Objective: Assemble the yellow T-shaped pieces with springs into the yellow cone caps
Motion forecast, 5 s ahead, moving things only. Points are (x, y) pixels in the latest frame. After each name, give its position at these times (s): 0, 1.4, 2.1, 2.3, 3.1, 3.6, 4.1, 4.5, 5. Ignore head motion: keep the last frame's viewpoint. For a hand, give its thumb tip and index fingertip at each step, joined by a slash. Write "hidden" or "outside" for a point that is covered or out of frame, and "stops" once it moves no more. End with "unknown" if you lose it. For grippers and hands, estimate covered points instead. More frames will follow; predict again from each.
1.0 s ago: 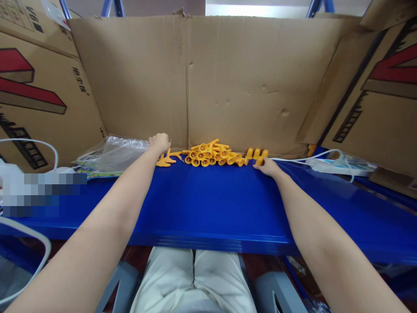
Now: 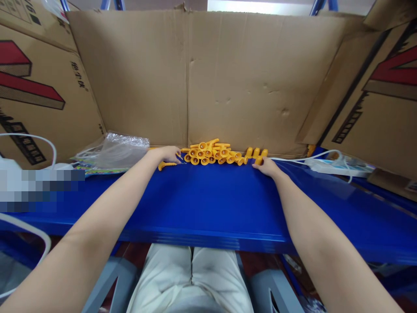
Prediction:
yellow cone cap: (258, 161) (215, 157) (209, 156) (209, 156) (206, 156) (209, 156) (208, 160) (208, 161) (207, 163)
left hand: (178, 163)/(180, 156) (186, 161)/(186, 156) (187, 162)/(187, 157) (187, 163)/(187, 158) (186, 161)/(185, 156) (187, 162)/(188, 156) stops
right hand: (252, 165)/(255, 163) (216, 162)/(213, 155) (208, 160)/(211, 153) (208, 160)/(212, 153) (209, 153)/(209, 157) (212, 146)/(211, 161) (210, 150)/(214, 166) (211, 149)/(212, 167) (212, 169)/(208, 157)

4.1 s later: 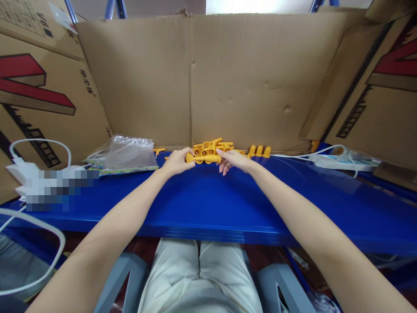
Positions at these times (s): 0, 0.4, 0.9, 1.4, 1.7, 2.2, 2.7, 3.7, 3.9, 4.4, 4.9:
yellow cone cap: (212, 158) (212, 159) (211, 162) (211, 161) (212, 161) (212, 161) (212, 160) (213, 159) (213, 158) (230, 130) (211, 139)
yellow T-shaped piece: (192, 158) (192, 159) (192, 159) (192, 159) (192, 159) (192, 159) (192, 159) (192, 158) (193, 156) (216, 125) (210, 130)
left hand: (193, 163)/(194, 157) (193, 164)/(193, 158) (193, 164)/(192, 158) (198, 164)/(193, 158) (198, 164)/(192, 159) (198, 164)/(192, 159) (199, 164)/(192, 158) (198, 164)/(193, 156) (199, 162)/(194, 152) (192, 154)/(193, 141) (192, 157)/(195, 149)
right hand: (214, 149)/(218, 164) (215, 148)/(217, 165) (216, 167)/(212, 156) (215, 166)/(212, 158) (215, 165)/(212, 158) (214, 155)/(218, 165) (216, 152)/(217, 164) (217, 154)/(217, 163) (217, 154)/(214, 161) (230, 128)/(232, 125) (210, 142)/(208, 138)

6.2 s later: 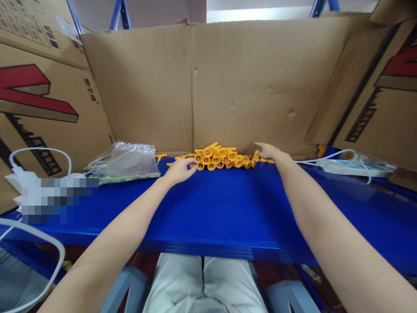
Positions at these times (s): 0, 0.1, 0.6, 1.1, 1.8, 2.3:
yellow T-shaped piece: (170, 164) (170, 164) (170, 164) (170, 164) (176, 165) (180, 164)
yellow cone cap: (256, 156) (255, 157) (255, 160) (262, 163) stops
left hand: (196, 166)/(199, 167) (196, 166)/(199, 167) (196, 167)/(198, 167) (197, 167)/(198, 169) (172, 170)/(175, 161) (178, 169)/(177, 165)
right hand: (252, 155)/(253, 146) (250, 158)/(250, 149) (256, 158)/(257, 153) (257, 163)/(260, 160) (259, 171)/(260, 170) (258, 170)/(260, 169)

